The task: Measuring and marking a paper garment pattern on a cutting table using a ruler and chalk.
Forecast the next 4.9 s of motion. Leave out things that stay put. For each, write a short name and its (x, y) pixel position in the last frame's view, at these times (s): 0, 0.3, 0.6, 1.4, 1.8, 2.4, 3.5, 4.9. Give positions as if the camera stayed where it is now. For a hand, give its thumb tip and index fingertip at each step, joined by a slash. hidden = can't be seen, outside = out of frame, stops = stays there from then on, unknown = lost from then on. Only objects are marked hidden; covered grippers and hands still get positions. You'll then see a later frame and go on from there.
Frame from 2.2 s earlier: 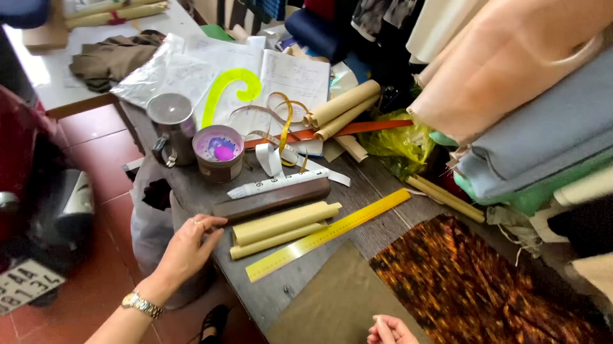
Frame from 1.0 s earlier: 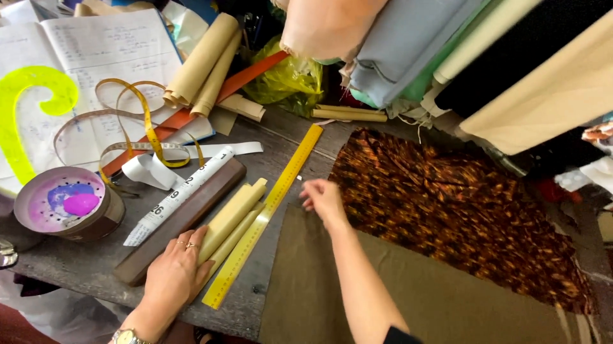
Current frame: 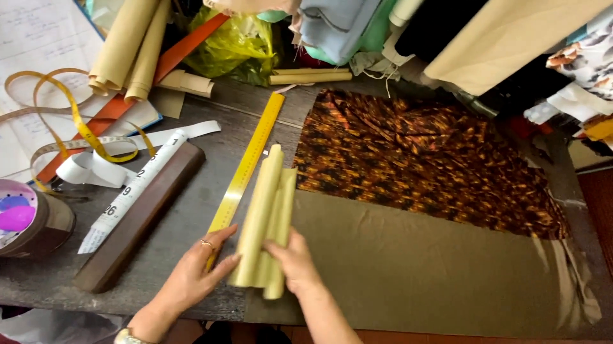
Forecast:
large cream paper garment pattern: (261, 218) (329, 227) (346, 240) (358, 254) (359, 257) (343, 255) (411, 259) (337, 263)
small rolled cream paper pattern: (282, 234) (350, 245) (367, 258) (370, 260) (380, 263) (363, 265) (449, 270) (409, 155)
yellow straight ruler: (244, 177) (242, 170) (210, 158) (226, 166) stops
left hand: (237, 259)/(236, 229) (215, 261)/(223, 234) (190, 251)/(195, 220) (347, 272)/(344, 228) (332, 271)/(340, 233) (325, 276)/(328, 233) (360, 281)/(366, 259) (329, 287)/(324, 264)
right hand: (259, 241)/(264, 225) (332, 251)/(336, 240) (348, 264)/(352, 253) (367, 277)/(365, 260) (382, 278)/(381, 259) (363, 279)/(374, 249) (460, 269)/(452, 250) (474, 169)/(468, 152)

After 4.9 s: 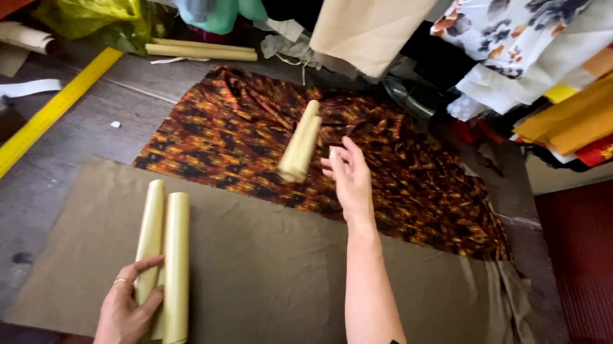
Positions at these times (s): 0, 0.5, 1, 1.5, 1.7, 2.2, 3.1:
large cream paper garment pattern: (165, 260) (225, 262) (247, 261) (278, 267) (280, 271) (274, 276) (252, 274)
small rolled cream paper pattern: (301, 143) (264, 129) stops
left hand: (158, 290)/(161, 261) (215, 299)/(220, 267) (204, 301)/(203, 269) (220, 304)/(220, 272) (211, 302)/(210, 254) (164, 294)/(180, 244) (111, 263)/(115, 243)
right hand: (334, 152)/(345, 137) (226, 289)/(234, 253) (301, 285)/(322, 242) (365, 272)/(375, 266) (357, 276)/(360, 286) (359, 285)/(361, 280) (353, 288)/(361, 286)

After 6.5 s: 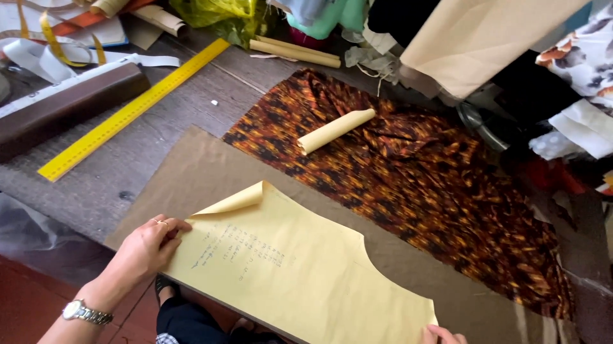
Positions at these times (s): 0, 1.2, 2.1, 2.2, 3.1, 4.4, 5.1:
large cream paper garment pattern: (302, 272) (251, 237) (235, 244) stops
left hand: (175, 241)/(188, 231) (188, 251)/(193, 238) (135, 238)/(131, 234) (139, 240)/(134, 236) (142, 242)/(138, 237) (181, 259)/(174, 240) (173, 259)/(171, 255)
right hand: (538, 195)/(552, 211) (198, 247)/(212, 207) (172, 261)/(198, 210) (171, 261)/(198, 210) (171, 260)/(197, 210) (169, 261)/(196, 210) (186, 229)/(209, 193)

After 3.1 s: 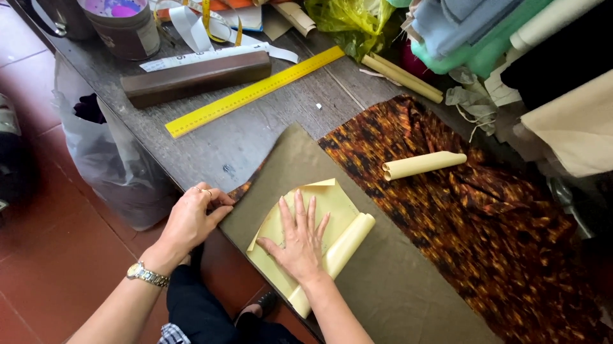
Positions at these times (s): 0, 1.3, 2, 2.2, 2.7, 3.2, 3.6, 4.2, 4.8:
large cream paper garment pattern: (311, 244) (312, 241) (309, 240) (305, 236) (300, 233) stops
left hand: (231, 212)/(228, 206) (262, 240)/(259, 220) (250, 236)/(250, 232) (249, 232)/(249, 229) (242, 227)/(244, 224) (244, 227)/(242, 223) (239, 227)/(240, 216) stops
right hand: (255, 238)/(283, 199) (254, 239)/(283, 199) (274, 214)/(297, 186) (272, 211)/(294, 183) (263, 208)/(286, 179) (264, 208)/(288, 179) (264, 209)/(287, 178) (265, 212)/(289, 181) (277, 196)/(298, 172)

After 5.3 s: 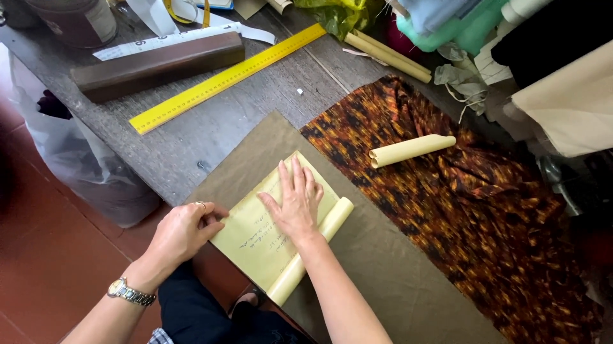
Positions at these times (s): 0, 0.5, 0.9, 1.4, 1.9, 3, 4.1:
large cream paper garment pattern: (281, 226) (281, 226) (283, 227) (281, 230) (280, 230) (295, 228) (310, 249)
left hand: (221, 229)/(220, 221) (224, 227)/(228, 219) (225, 228)/(229, 219) (219, 233)/(225, 212) (218, 232)/(221, 218) (249, 235)/(257, 225) (276, 267)/(289, 221)
right hand: (259, 192)/(281, 164) (261, 192)/(284, 164) (261, 192)/(282, 165) (259, 196)/(279, 167) (257, 197)/(279, 169) (260, 196)/(281, 165) (330, 283)/(337, 267)

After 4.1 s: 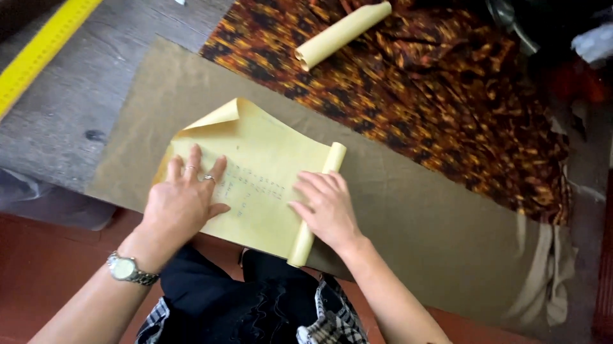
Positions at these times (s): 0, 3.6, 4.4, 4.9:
large cream paper garment pattern: (257, 182) (291, 194) (269, 164) (253, 151)
left hand: (228, 211)/(223, 161) (219, 211)/(217, 152) (229, 180)/(226, 158) (226, 180)/(239, 159)
right hand: (289, 206)/(292, 189) (424, 292)/(431, 291) unknown

